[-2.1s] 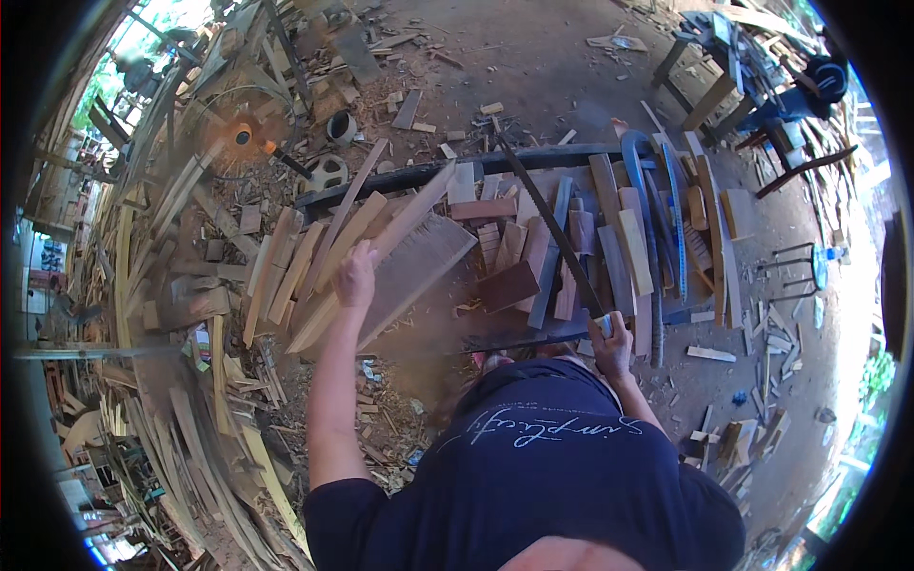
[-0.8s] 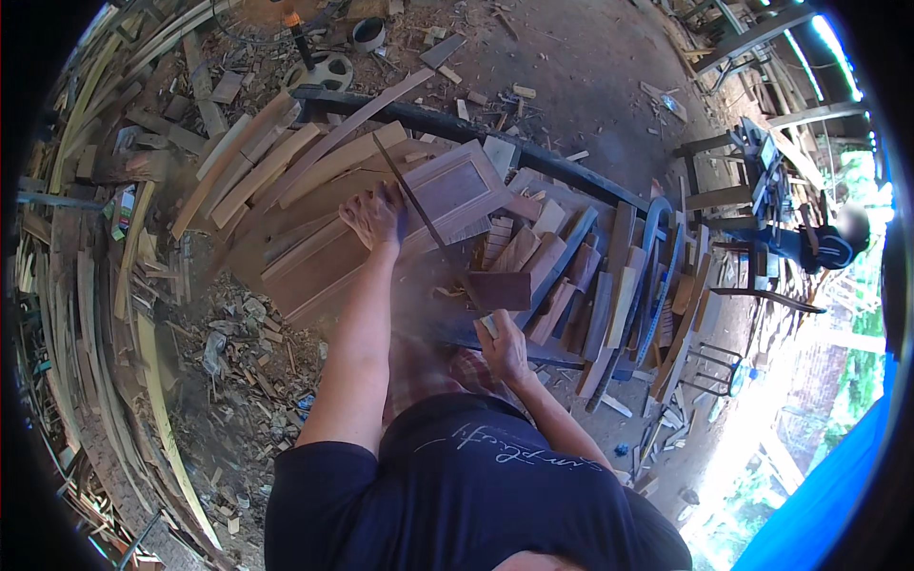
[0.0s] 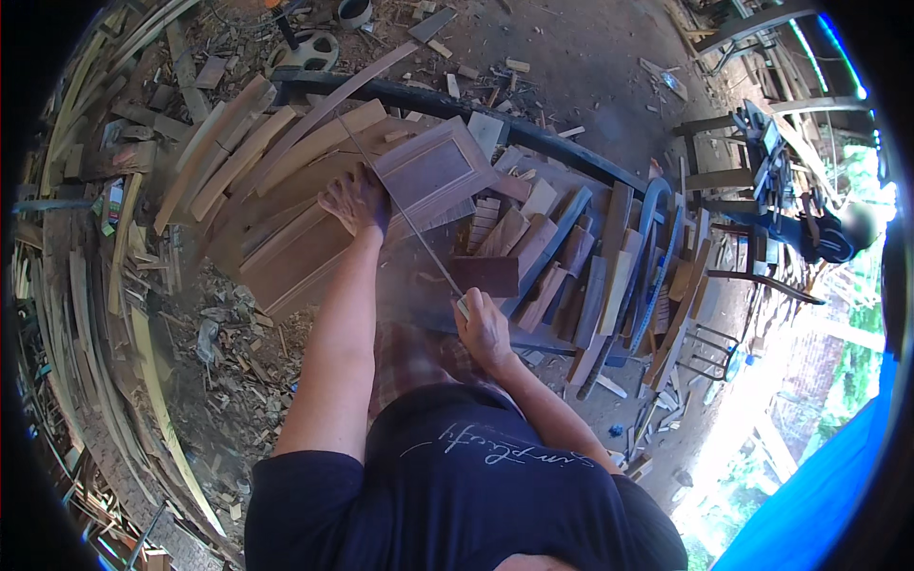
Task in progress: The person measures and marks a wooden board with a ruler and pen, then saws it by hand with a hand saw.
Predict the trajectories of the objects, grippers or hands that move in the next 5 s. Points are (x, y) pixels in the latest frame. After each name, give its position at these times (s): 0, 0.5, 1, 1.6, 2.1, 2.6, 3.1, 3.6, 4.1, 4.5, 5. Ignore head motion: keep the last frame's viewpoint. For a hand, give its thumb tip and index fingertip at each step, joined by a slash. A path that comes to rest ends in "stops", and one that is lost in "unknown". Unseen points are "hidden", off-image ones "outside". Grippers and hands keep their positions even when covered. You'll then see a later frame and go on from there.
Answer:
hand saw: (404, 217) (387, 197) (394, 209) (391, 198) (380, 174) (378, 168) (406, 215) (406, 219) (393, 200) (421, 239) (416, 229)
right hand: (456, 307)/(469, 301) (442, 292)/(453, 280) (447, 301)/(460, 291) (440, 288)/(451, 274) (432, 268)/(444, 258) (425, 259)/(439, 249) (454, 308)/(468, 298) (459, 321)/(469, 298) (439, 289)/(451, 272) (461, 323)/(473, 311) (466, 321)/(478, 313)

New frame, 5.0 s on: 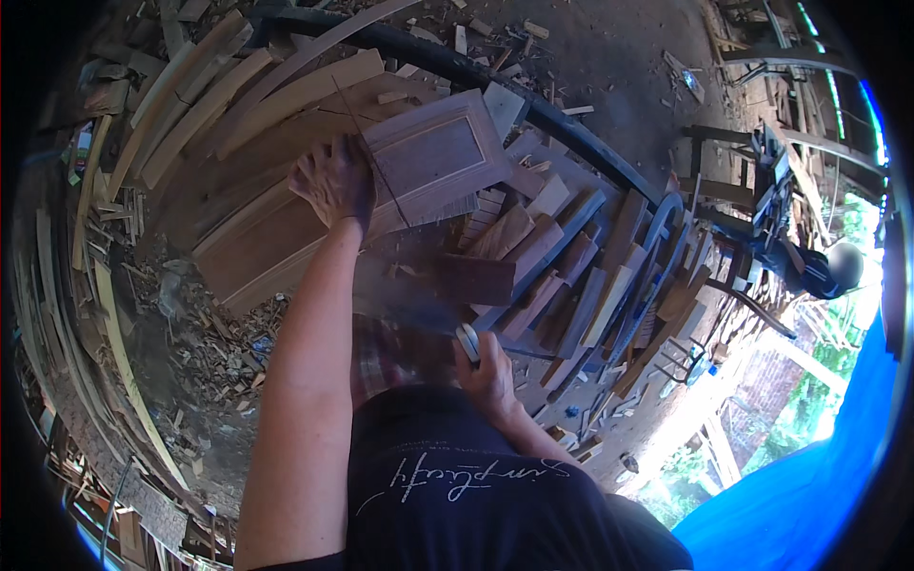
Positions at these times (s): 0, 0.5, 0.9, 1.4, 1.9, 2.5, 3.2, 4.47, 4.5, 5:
hand saw: (403, 220) (391, 200) (403, 231) (390, 211) (374, 176) (362, 144) (398, 216) (373, 151) (373, 150) (377, 166)
right hand: (450, 335)/(464, 328) (436, 312)/(451, 300) (449, 343)/(464, 335) (438, 326)/(453, 312) (425, 304)/(439, 284) (407, 267)/(422, 246) (444, 332)/(461, 321) (416, 251)/(436, 247) (417, 252)/(435, 247) (430, 281)/(445, 274)

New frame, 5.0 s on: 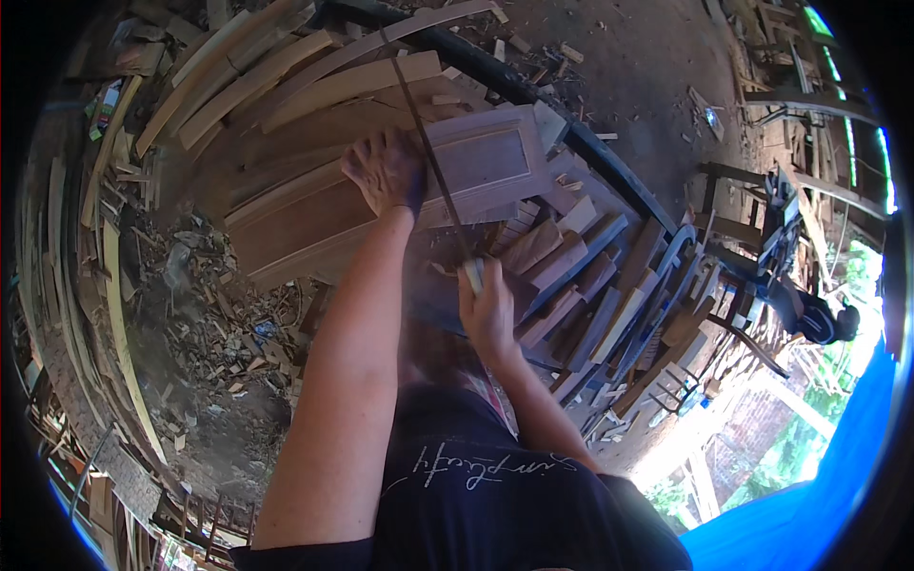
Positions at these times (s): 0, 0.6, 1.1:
hand saw: (433, 161) (456, 221) (449, 208)
right hand: (468, 280)/(483, 276) (482, 335)/(499, 335) (474, 320)/(492, 311)

